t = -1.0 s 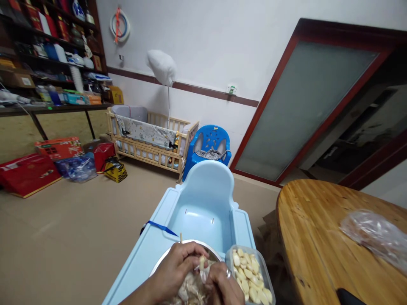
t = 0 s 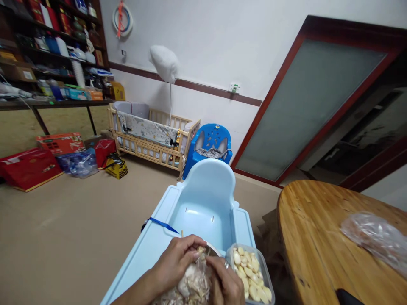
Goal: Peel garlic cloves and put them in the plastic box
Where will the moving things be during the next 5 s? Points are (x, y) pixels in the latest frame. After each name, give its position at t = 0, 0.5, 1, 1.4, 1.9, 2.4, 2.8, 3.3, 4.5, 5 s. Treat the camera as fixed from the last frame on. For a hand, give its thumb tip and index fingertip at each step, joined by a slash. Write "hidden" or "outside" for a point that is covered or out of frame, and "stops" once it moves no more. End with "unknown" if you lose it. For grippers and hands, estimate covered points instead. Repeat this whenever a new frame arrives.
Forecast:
garlic clove: (202, 251) (205, 262) (207, 263) (209, 261) (208, 263) (217, 260) (220, 257) (217, 257) hidden (214, 265)
left hand: (198, 252)/(209, 248) (199, 265)/(213, 255) (200, 264)/(206, 262) (204, 259)/(211, 265) (200, 258)/(202, 266) (197, 255)/(200, 263) (195, 252)/(199, 263) (199, 260)/(205, 267) (202, 262)/(205, 271) (198, 257)/(201, 267)
right hand: (214, 267)/(204, 259) (213, 266)/(205, 258) (209, 268)/(206, 261) (212, 267)/(207, 258) (208, 268)/(206, 256) (216, 265)/(216, 255) (223, 260)/(221, 250) (219, 261)/(216, 248) (207, 267)/(204, 262) (215, 268)/(215, 263)

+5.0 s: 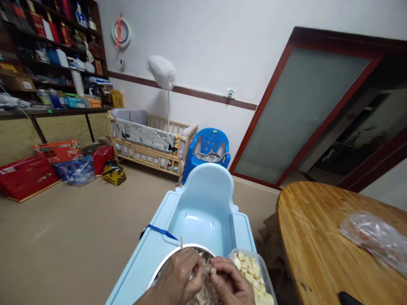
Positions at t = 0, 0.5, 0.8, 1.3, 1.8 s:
garlic clove: (212, 271) (224, 262) (221, 263) (213, 270) (210, 272)
left hand: (197, 264)/(200, 274) (195, 264)/(199, 273) (201, 266)/(201, 276) (200, 266)/(214, 265) (204, 268)/(209, 277)
right hand: (214, 274)/(214, 269) (226, 263)/(224, 255) (224, 265)/(221, 254) (216, 274)/(213, 265) (211, 274)/(209, 270)

